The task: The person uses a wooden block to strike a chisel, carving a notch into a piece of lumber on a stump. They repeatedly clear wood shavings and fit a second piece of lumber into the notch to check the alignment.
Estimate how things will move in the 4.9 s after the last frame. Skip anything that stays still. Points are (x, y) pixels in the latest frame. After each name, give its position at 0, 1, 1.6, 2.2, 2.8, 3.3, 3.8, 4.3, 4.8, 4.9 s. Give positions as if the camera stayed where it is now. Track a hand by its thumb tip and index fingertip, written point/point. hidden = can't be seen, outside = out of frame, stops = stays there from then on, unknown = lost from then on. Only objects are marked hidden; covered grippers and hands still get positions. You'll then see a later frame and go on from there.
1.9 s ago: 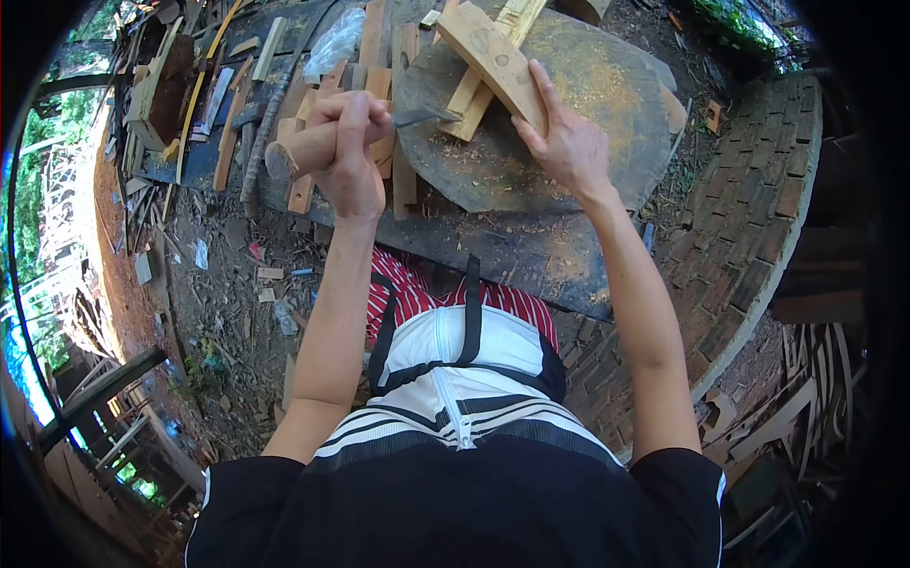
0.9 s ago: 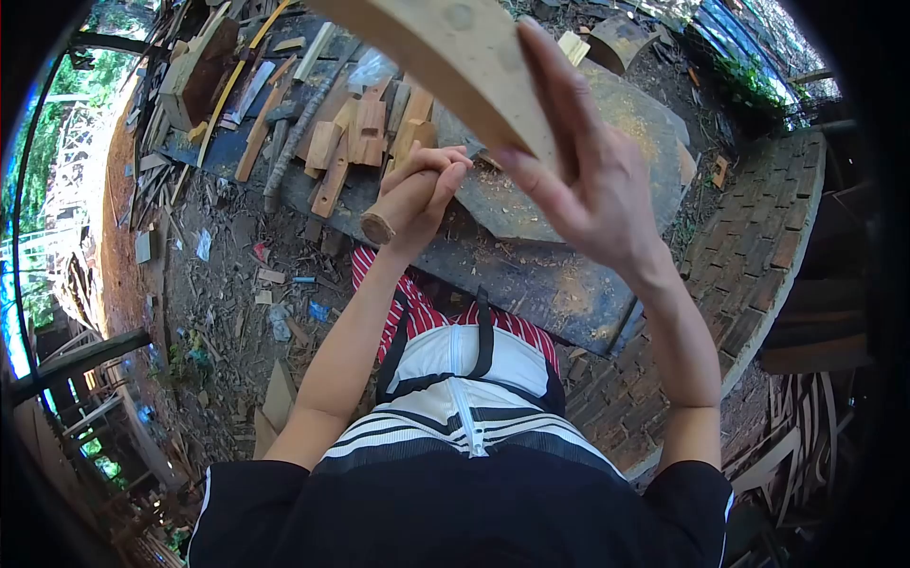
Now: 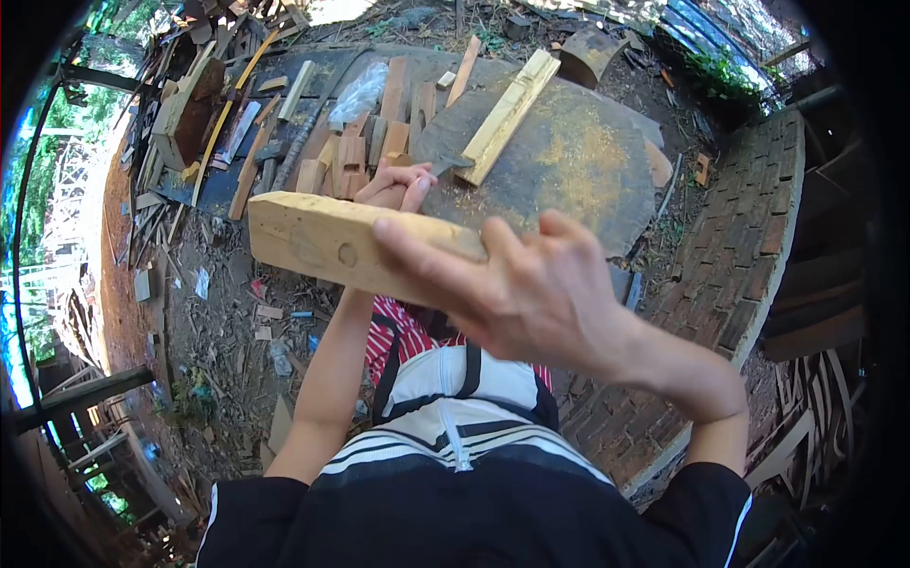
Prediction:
wide chisel with wooden handle: (424, 173) (350, 181) (359, 152) (387, 143) (377, 96) (438, 101) (451, 101) (438, 100) (451, 102) (450, 104)
thick knotty wooden block: (373, 253) (519, 107) stops
left hand: (429, 176)/(438, 182) (370, 165)/(364, 166) (312, 107)/(329, 133) (363, 107)/(369, 122) (334, 48)/(339, 65) (401, 16)/(427, 38) (434, 23)/(453, 52) (431, 37)/(450, 69) (429, 30)/(452, 58) (433, 29)/(454, 58)
right hand: (442, 294)/(392, 228) (537, 158)/(554, 109) stops

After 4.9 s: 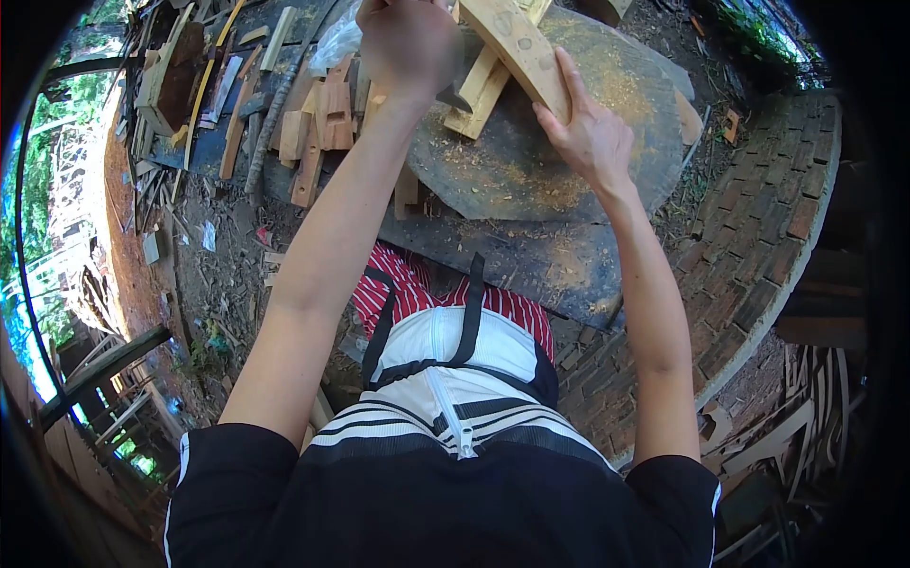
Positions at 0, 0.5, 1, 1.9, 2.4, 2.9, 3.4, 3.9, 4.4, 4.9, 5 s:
wide chisel with wooden handle: (418, 50) outside outside (354, 46) (402, 42) (390, 94) (337, 85) (364, 102) (359, 130) (352, 137) (351, 152)
thick knotty wooden block: (516, 48) (546, 45) outside (511, 51) (510, 51) (512, 51) (511, 51) (513, 53) (512, 53) (487, 26) (400, 36)
left hand: outside outside outside outside/(350, 17) outside/(407, 2) (415, 51)/(406, 73) (305, 63)/(299, 45) (370, 74)/(332, 88) (379, 99)/(346, 112) (363, 105)/(354, 116) (370, 118)/(361, 130)
right hand: (539, 109)/(562, 51) (559, 79)/(583, 33) unknown

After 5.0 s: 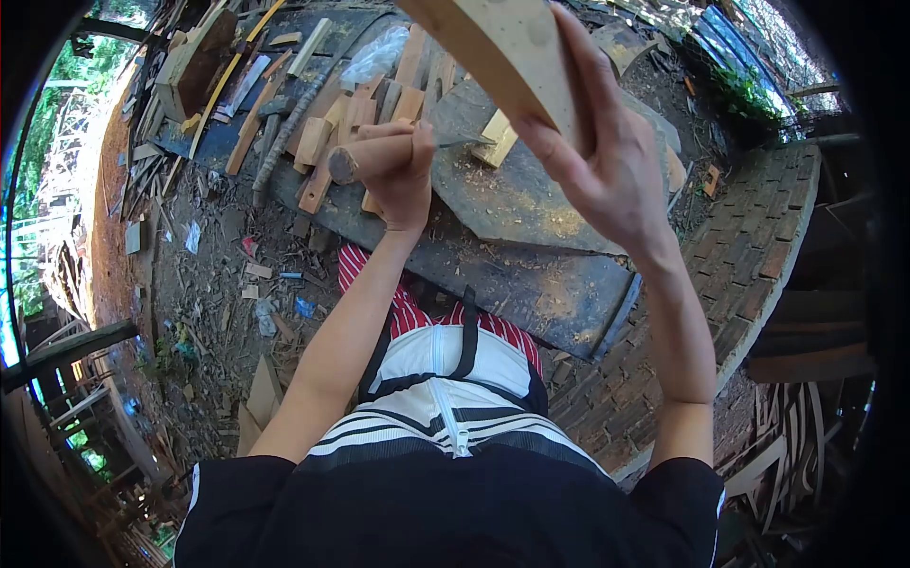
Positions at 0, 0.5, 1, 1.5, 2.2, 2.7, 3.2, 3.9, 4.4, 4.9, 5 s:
wide chisel with wooden handle: (401, 151) (417, 148) (413, 172) (430, 177) (430, 71) (480, 52) (481, 68) (467, 72) (470, 51) (483, 48) (493, 53)
thick knotty wooden block: (500, 57) (367, 205) (468, 74) (532, 92) (535, 94) (534, 94) (535, 93) (534, 95) (631, 56) (582, 12) (550, 10)
left hand: (425, 124)/(413, 133) (442, 131)/(430, 142) (443, 160)/(431, 151) (447, 182)/(451, 171) outside/(400, 17) outside/(465, 11) (437, 25)/(471, 45) (417, 27)/(455, 44) (497, 28)/(490, 45) (514, 37)/(499, 42) (528, 39)/(511, 39)
right hand: (526, 124)/(558, 31) (453, 276)/(389, 233) (511, 187)/(537, 79) (548, 148)/(571, 98) (545, 146)/(570, 99) (545, 145)/(569, 99) (546, 144)/(569, 98) (545, 145)/(569, 98) (631, 59)/(647, 13) (601, 52)/outside (602, 65)/outside

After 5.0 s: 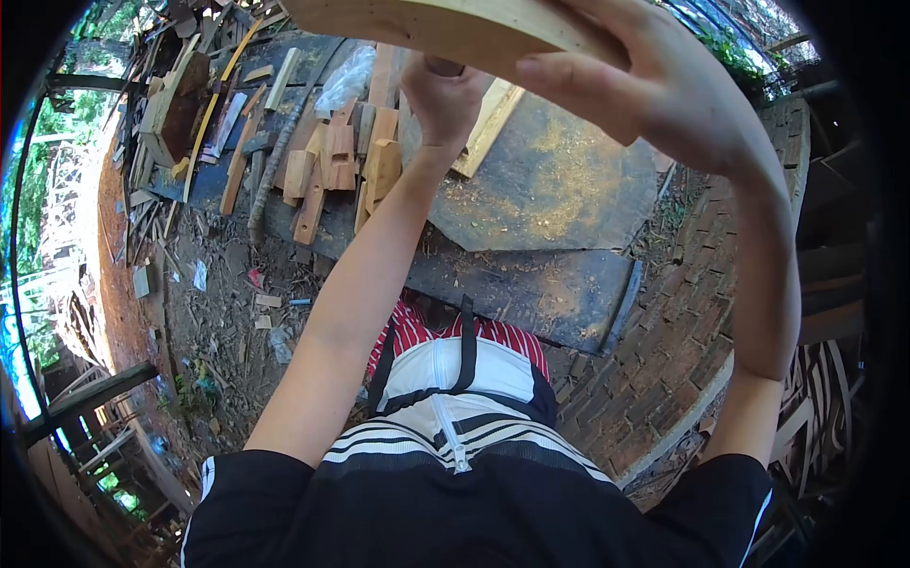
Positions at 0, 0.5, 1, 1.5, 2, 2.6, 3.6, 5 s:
wide chisel with wooden handle: (445, 68) (454, 57) (452, 56) (409, 63) (360, 94) (373, 135) (385, 135) (384, 136)
thick knotty wooden block: (462, 28) (624, 35) (596, 47) (504, 91) stops
left hand: (477, 48)/(461, 50) (477, 44)/(463, 48) (474, 31)/(459, 41) (438, 55)/(425, 66) (319, 71)/(314, 67) (351, 83)/(347, 104) (357, 82)/(356, 106) (360, 82)/(357, 106)
right hand: (514, 85)/outside (588, 24)/outside (568, 40)/outside (531, 142)/(537, 87) stops

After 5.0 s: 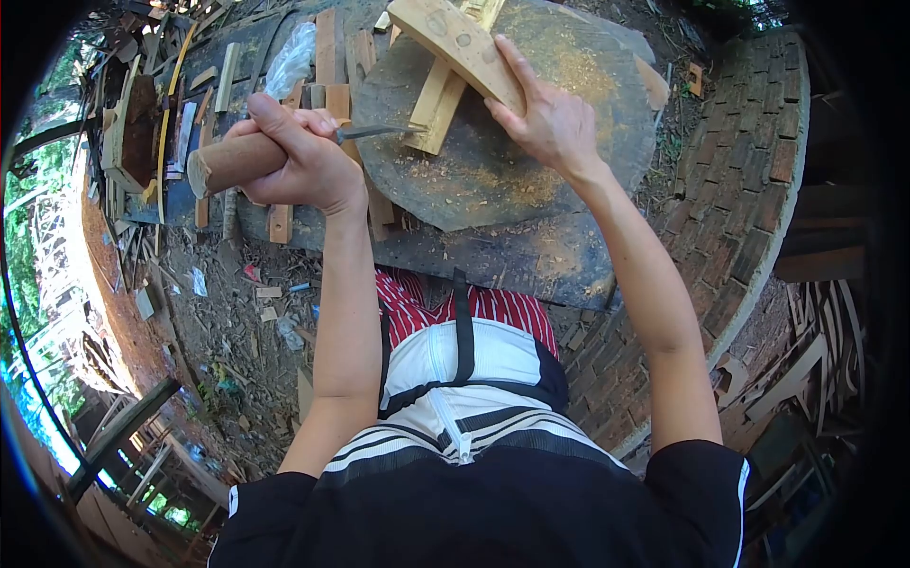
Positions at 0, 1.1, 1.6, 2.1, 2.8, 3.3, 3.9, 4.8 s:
wide chisel with wooden handle: (306, 146) hidden (352, 178) (335, 192) (334, 208) (268, 180) (298, 162) (358, 65)
thick knotty wooden block: (458, 48) (116, 292) (272, 334) (238, 463) (458, 56) (459, 55) (474, 67) (476, 67)
left hand: (257, 95)/(266, 119) (342, 121)/(349, 136) (359, 146)/(364, 175) (343, 152)/(351, 163) (321, 191)/(323, 187) (280, 158)/(269, 157) (313, 146)/(287, 129) (377, 9)/(368, 44)
right hand: (493, 105)/(501, 41) (360, 348)/(207, 188) (383, 366)/(285, 362) (381, 419)/(282, 438) (488, 118)/(503, 52) (491, 119)/(504, 52) (511, 132)/(518, 63) (508, 132)/(519, 65)

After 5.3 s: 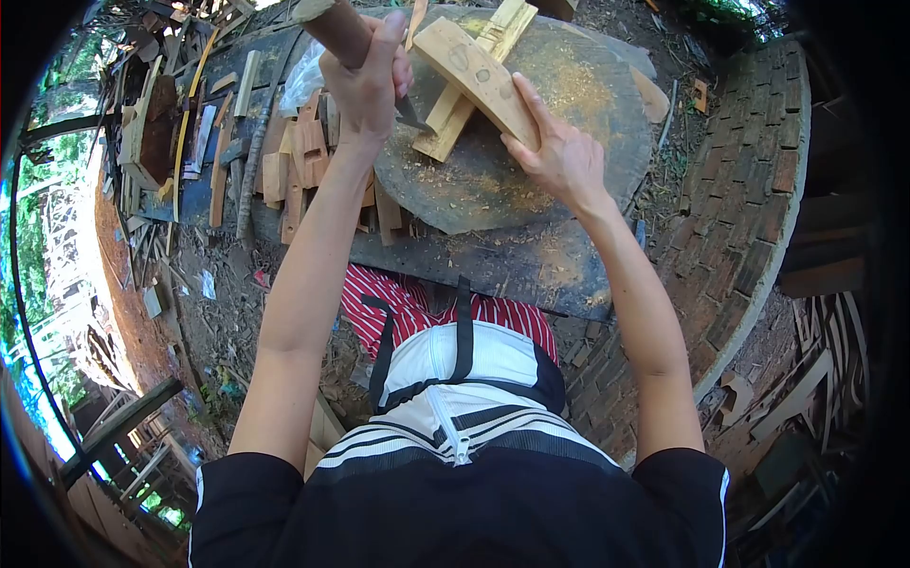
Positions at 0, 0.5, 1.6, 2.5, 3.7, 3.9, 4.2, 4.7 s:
wide chisel with wooden handle: (373, 64) (389, 75) (378, 48) (394, 44) (339, 100) (338, 117) (366, 160) (382, 186)
thick knotty wooden block: (481, 82) (483, 87) (474, 77) outside (478, 84) (476, 86) (475, 84) (485, 79)
long pale notched lumber: (473, 80) (473, 80) (473, 80) (473, 80) (473, 80) (473, 80) (473, 80) (463, 105)
left hand: (399, 18)/(391, 48) (422, 25)/(416, 50) (413, 14)/(407, 31) (436, 31)/(429, 50) (357, 54)/(351, 71) (359, 73)/(355, 93) (404, 137)/(394, 142) (417, 175)/(406, 155)

